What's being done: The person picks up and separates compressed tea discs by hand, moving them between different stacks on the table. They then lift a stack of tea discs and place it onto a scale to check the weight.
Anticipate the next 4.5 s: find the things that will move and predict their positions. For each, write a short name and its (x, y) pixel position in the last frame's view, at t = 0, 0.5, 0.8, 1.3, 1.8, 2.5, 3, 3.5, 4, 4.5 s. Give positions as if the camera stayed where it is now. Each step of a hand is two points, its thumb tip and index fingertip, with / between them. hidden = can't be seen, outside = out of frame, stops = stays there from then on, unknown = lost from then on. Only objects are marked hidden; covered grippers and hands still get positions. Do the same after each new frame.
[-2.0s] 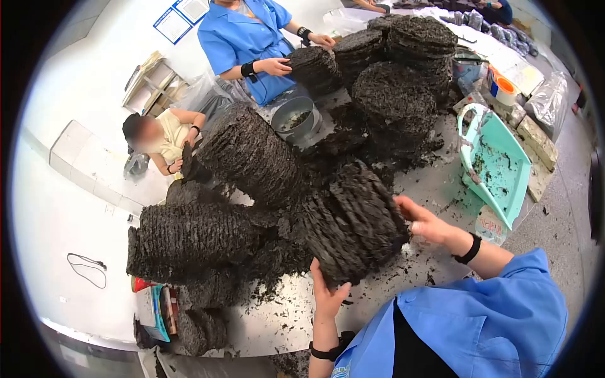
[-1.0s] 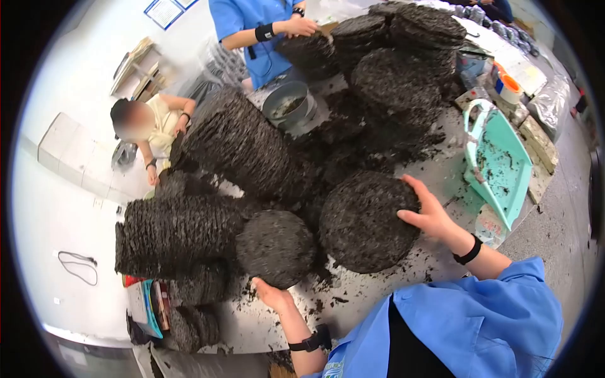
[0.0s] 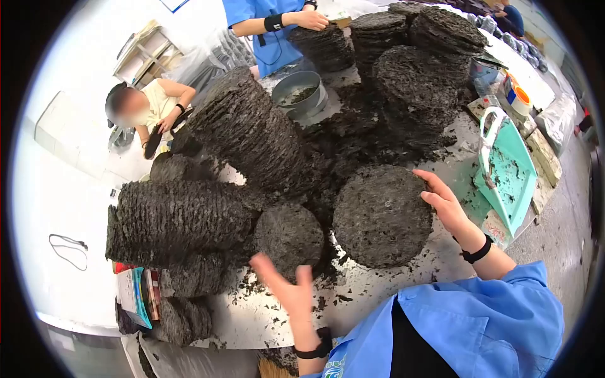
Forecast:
dark round disc: (382, 215) (382, 209) (287, 211) (292, 237) stops
dark round disc: hidden hidden (385, 216) (386, 215) (259, 249) (267, 258) (275, 248) (277, 248) (284, 242) (266, 249)
left hand: (303, 264)/(264, 255) (395, 266)/(388, 232) (269, 257)/(265, 248) (388, 267)/(396, 241) (259, 280)/(263, 265) (271, 278)/(274, 263) (270, 277)/(273, 261) (271, 276)/(275, 260) (266, 277)/(271, 263) (254, 285)/(258, 269)
right hand: (424, 196)/(414, 174) (421, 208)/(411, 185) (412, 208)/(409, 190) (430, 186)/(420, 168) (357, 234)/(347, 228) (314, 229)/(311, 226) (316, 211)/(313, 212) (315, 230)/(314, 229) (366, 192)/(366, 186) (452, 188)/(430, 160)

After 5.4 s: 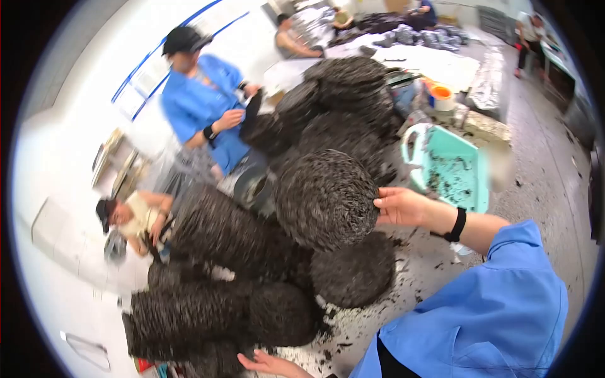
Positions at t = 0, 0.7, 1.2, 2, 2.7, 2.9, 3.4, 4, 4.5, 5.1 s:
dark round disc: (326, 200) (415, 141) (423, 148) (263, 298) (274, 309) hidden hidden hidden hidden hidden
dark round disc: (354, 270) (354, 270) (354, 270) (354, 270) (345, 261) (267, 294) (276, 311) stops
dark round disc: hidden hidden hidden hidden hidden (344, 266) (328, 263) (252, 334) (259, 324) (256, 325)
left hand: (253, 350)/(241, 352) (402, 167)/(401, 166) (415, 178)/(409, 174) (259, 323)/(254, 317) (359, 298)/(343, 275) (254, 328)/(257, 322) (340, 305)/(326, 283) (267, 351)/(264, 339) (265, 350)/(264, 337) (253, 356)/(254, 346)
right hand: (375, 201)/(367, 196) (447, 216)/(447, 204) (436, 175)/(439, 172) (450, 324)/(441, 306) (383, 244)/(375, 236) (378, 245)/(371, 241) (372, 254)/(366, 248) (293, 318)/(292, 316) (292, 314)/(293, 311) (416, 215)/(403, 203)

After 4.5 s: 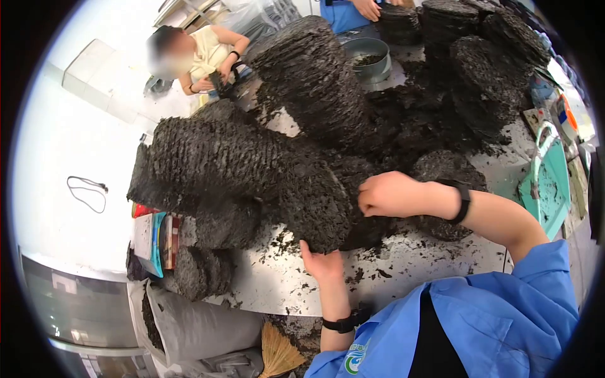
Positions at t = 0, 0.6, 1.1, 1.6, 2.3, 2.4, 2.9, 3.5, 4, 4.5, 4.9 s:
dark round disc: (354, 203) (354, 203) (368, 202) (478, 117) (417, 189) (414, 193) (344, 194) (345, 200) (345, 200) (345, 200) hidden
dark round disc: (315, 205) (314, 206) (310, 207) (353, 197) (353, 197) (353, 197) hidden hidden hidden hidden hidden
dark round disc: (448, 180) (448, 180) (448, 180) (448, 180) (448, 180) (448, 180) (448, 180) (448, 180) (449, 193) (452, 185) (350, 199)
left hand: (302, 240)/(307, 224) (285, 243)/(288, 230) (286, 249)/(296, 236) (300, 231)/(280, 229) (404, 218)/(395, 202) (403, 220)/(393, 204) (325, 221)/(303, 209) (450, 244)/(448, 199) (452, 240)/(457, 206) (456, 230)/(453, 197) (348, 223)/(321, 209)
right hand: (369, 214)/(371, 210) (533, 196)/(530, 176) (376, 208)/(378, 160) (509, 145)/(514, 123) (432, 212)/(432, 205) (429, 212)/(429, 206) (562, 178)/(561, 176) (474, 176)/(475, 176) (516, 185)/(509, 183) (487, 207)/(491, 189) (492, 196)/(493, 183)

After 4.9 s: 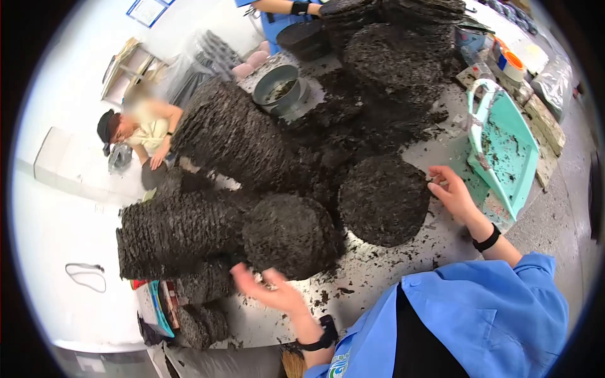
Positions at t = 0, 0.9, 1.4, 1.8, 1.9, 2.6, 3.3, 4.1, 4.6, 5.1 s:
stack of dark round discs: (383, 201) (383, 201) (383, 201) (385, 199) (383, 201) (386, 201) (391, 189) (375, 212) (385, 198) (398, 182)
dark round disc: (383, 200) (381, 196) (278, 233) (278, 233) (278, 233) hidden hidden hidden hidden hidden
dark round disc: hidden hidden (385, 201) (387, 195) (386, 196) (271, 230) hidden hidden hidden hidden
dark round disc: hidden hidden hidden hidden hidden (385, 196) (274, 222) (274, 222) (274, 222) hidden
dark round disc: hidden hidden hidden hidden hidden hidden (392, 191) (368, 206) (387, 180) (271, 230)
left hand: (276, 266)/(251, 260) (404, 238)/(391, 210) (258, 276)/(236, 271) (405, 240)/(383, 207) (400, 243)/(382, 210) (412, 240)/(386, 205) (325, 252)/(296, 240) (362, 242)/(341, 228) (365, 212)/(353, 200) (413, 223)/(385, 190)
right hand: (431, 187)/(429, 173) (430, 203)/(426, 191) (425, 192)/(426, 170) (431, 182)/(417, 181) (425, 191)/(407, 187) (421, 203)/(399, 192) (437, 202)/(412, 185) (380, 217)/(381, 212) (456, 180)/(440, 171) (414, 221)/(406, 172)

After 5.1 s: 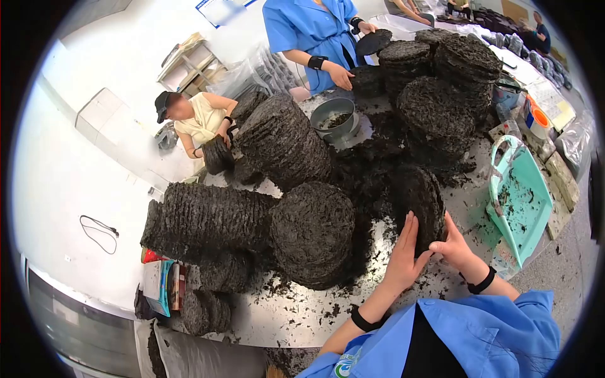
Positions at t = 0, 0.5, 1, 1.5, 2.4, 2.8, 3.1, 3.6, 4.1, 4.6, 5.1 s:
stack of dark round discs: (423, 208) (425, 197) (433, 198) (431, 216) (464, 218) stops
dark round disc: hidden hidden hidden (431, 216) (362, 203) (376, 208) (373, 214) (398, 208) (391, 223) (389, 214) (389, 221)
left hand: (430, 249)/(412, 217) (286, 257)/(267, 247) (397, 259)/(390, 238) (398, 258)/(395, 244) (363, 263)/(343, 244) (381, 242)/(377, 230) (383, 249)/(375, 238) (391, 241)/(392, 229) (393, 260)/(381, 243) (385, 246)/(387, 235) (393, 258)/(389, 247)
right hand: (431, 244)/(431, 206) (454, 215)/(443, 205) (465, 215)/(451, 206) (465, 223)/(457, 212) (402, 217)/(395, 203) (413, 232)/(416, 228) (405, 238)/(408, 235) (494, 215)/(494, 212) (437, 222)/(438, 223) (523, 192)/(514, 187) (417, 247)/(419, 245)

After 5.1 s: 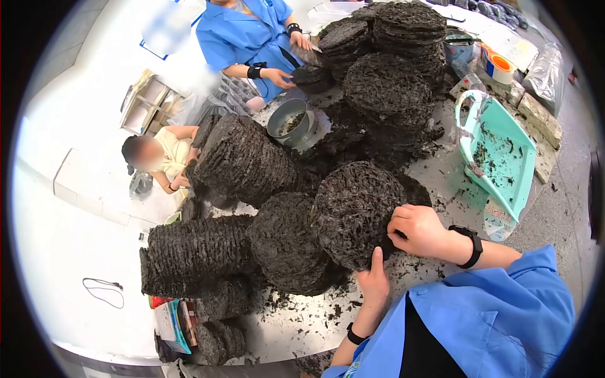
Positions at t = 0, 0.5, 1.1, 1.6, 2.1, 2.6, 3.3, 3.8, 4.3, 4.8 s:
stack of dark round discs: (412, 194) (391, 215) (320, 193) (292, 253) (330, 235) (339, 250) (339, 114) (356, 57) (367, 48) (353, 51)
dark round disc: (359, 215) (394, 210) hidden hidden hidden hidden hidden hidden hidden hidden
left hand: (375, 249)/(369, 239) (387, 244)/(381, 234) (325, 279)/(306, 270) (275, 287)/(272, 276) (288, 277)/(289, 255) (308, 285)/(303, 269) (357, 254)/(328, 227) (366, 68)/(342, 36) (360, 58)/(352, 29) (296, 279)/(283, 264)
right hand: (395, 235)/(396, 233) (428, 194)/(421, 192) (372, 189)/(363, 162) (344, 258)/(319, 237) (395, 206)/(379, 189) (373, 252)/(369, 208) (423, 123)/(391, 119) (398, 66)/(386, 67) (416, 76)/(414, 66) (416, 288)/(394, 291)

